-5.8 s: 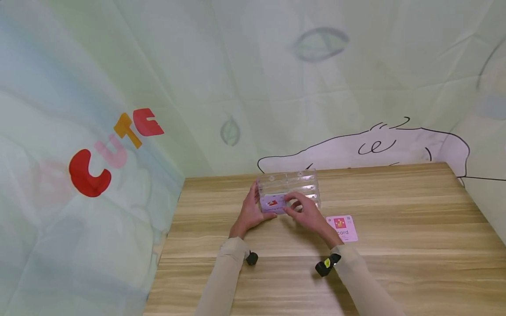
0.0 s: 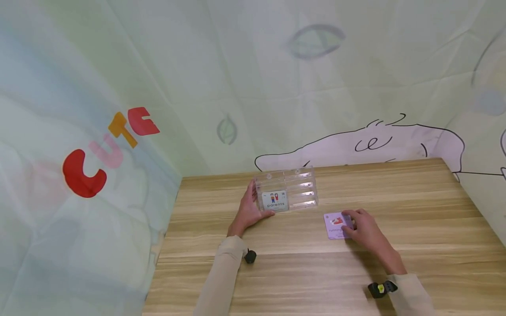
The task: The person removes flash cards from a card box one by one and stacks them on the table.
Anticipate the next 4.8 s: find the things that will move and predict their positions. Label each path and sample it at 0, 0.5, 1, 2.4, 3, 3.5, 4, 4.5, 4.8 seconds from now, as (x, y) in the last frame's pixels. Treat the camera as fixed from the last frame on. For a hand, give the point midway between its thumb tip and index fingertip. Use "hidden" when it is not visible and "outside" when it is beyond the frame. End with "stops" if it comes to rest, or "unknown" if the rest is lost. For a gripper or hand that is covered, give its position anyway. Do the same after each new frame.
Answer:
right hand: (332, 220) (331, 220) (331, 219) (278, 201) (276, 199) stops

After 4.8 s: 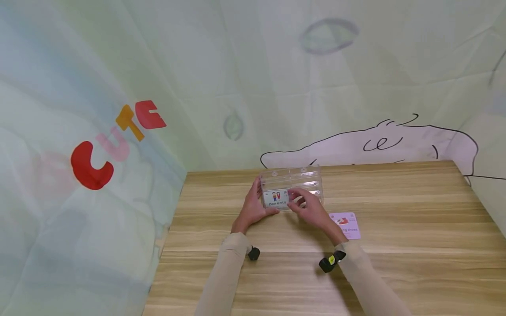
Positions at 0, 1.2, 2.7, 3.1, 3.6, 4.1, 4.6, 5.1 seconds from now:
right hand: (278, 198) (274, 202) (293, 193) (312, 193) (328, 202) (338, 212) (340, 217) (339, 218)

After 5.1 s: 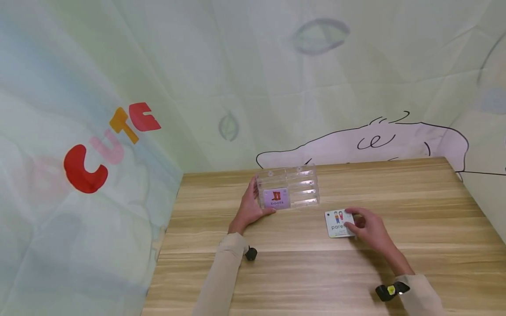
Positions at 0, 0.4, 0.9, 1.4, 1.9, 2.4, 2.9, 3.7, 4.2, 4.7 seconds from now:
right hand: (334, 216) (335, 217) (334, 217) (334, 218) (333, 218) (334, 218) (329, 209) (299, 203) (283, 200) (278, 197)

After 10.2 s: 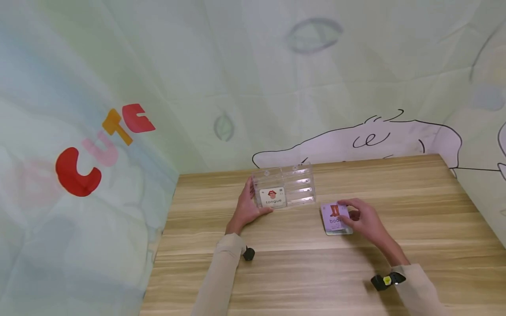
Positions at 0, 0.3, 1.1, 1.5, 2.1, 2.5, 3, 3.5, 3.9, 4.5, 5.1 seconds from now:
right hand: (328, 209) (330, 213) (329, 215) (329, 214) (328, 215) (328, 215) (328, 215) (327, 215) (328, 212) (309, 203) (281, 201)

